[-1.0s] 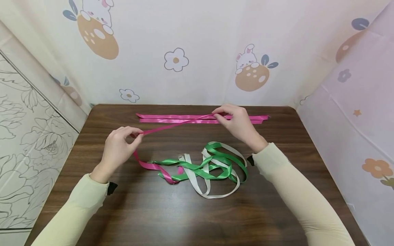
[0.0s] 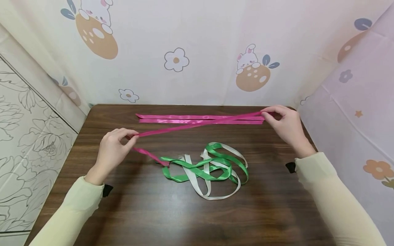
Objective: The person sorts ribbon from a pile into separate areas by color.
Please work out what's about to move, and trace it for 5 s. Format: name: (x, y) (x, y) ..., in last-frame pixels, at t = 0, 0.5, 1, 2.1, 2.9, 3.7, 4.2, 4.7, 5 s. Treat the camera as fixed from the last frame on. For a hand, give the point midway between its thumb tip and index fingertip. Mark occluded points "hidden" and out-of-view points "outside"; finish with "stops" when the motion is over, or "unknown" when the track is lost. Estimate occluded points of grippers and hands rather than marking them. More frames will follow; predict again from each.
pink satin ribbon: (180, 128) (200, 125) (208, 125) (204, 126) stops
left hand: (142, 136) (139, 135) (135, 130) (142, 122) (144, 124) (143, 124) (142, 124) (141, 124) (138, 123)
right hand: (270, 112) (290, 115) (299, 118) (282, 127) (276, 129) (276, 128) (277, 127) (277, 128) (280, 126)

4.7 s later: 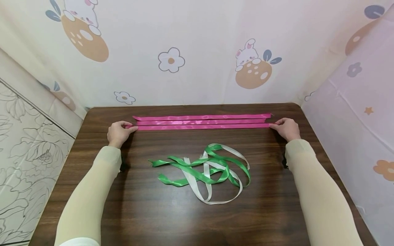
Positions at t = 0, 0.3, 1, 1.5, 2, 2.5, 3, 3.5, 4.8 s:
green satin ribbon: (213, 182) (213, 182) (213, 182) (213, 182) (213, 182) (213, 182) (203, 178) (200, 176) (210, 164)
left hand: (139, 127) (136, 126) (140, 123) (157, 136) (165, 152) (170, 164) (171, 165) (169, 166) (152, 147)
right hand: (280, 126) (283, 124) (280, 119) (261, 133) (249, 145) (227, 160) (211, 177) (210, 182) (235, 173)

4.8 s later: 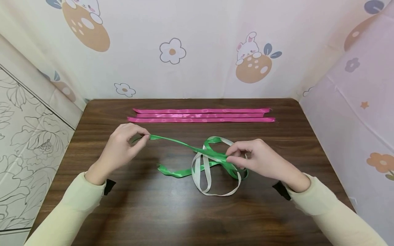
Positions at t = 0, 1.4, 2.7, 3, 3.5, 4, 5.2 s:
green satin ribbon: (209, 154) (211, 135) (204, 125) (204, 123) (204, 122) (203, 127) (202, 129)
left hand: (153, 137) (133, 127) (129, 123) (134, 121) (140, 120) (144, 124) (147, 128)
right hand: (235, 162) (270, 142) (286, 125) (288, 122) (284, 120) (278, 124) (274, 129)

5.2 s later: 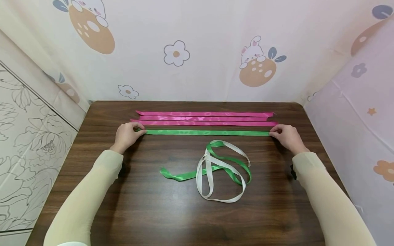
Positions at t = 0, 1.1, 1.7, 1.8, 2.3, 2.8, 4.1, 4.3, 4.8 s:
green satin ribbon: (235, 178) (235, 178) (235, 178) (235, 178) (235, 178) (235, 178) (229, 173) (232, 177) (231, 188)
white ribbon: (222, 201) (222, 201) (222, 201) (222, 201) (222, 201) (222, 201) (221, 202) (221, 202) (221, 214)
left hand: (149, 130) (144, 129) (153, 127) (156, 129) (166, 141) (177, 164) (178, 184) (177, 185) (174, 184)
right hand: (277, 133) (281, 131) (273, 126) (270, 126) (252, 133) (235, 146) (227, 175) (227, 180) (229, 192)

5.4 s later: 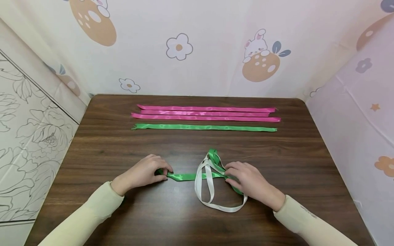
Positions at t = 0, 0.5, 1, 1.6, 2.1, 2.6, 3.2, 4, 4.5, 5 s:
green satin ribbon: (228, 178) (225, 173) (224, 170) (228, 165) (228, 163) (228, 161) (228, 158) stops
left hand: (175, 177) (179, 176) (196, 168) (221, 166) (227, 170) (222, 163) (214, 158) (195, 152) (189, 155) (180, 149)
right hand: (231, 180) (233, 177) (235, 171) (238, 164) (239, 163) (241, 161) (241, 160) (246, 159) (246, 159) (249, 162)

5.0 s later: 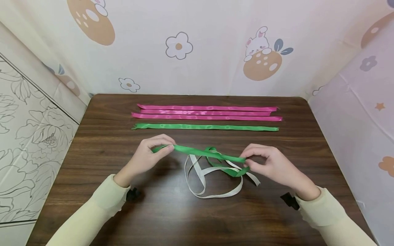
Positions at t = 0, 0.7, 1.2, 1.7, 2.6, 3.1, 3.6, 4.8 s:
green satin ribbon: (229, 158) (230, 155) (225, 156) (219, 151) (212, 142) (209, 136) (209, 134) (207, 134)
left hand: (180, 149) (150, 135) (146, 135) (139, 135) (135, 128) stops
right hand: (250, 163) (264, 159) (267, 162) (278, 161) (292, 152) (295, 143) (298, 136) (286, 134)

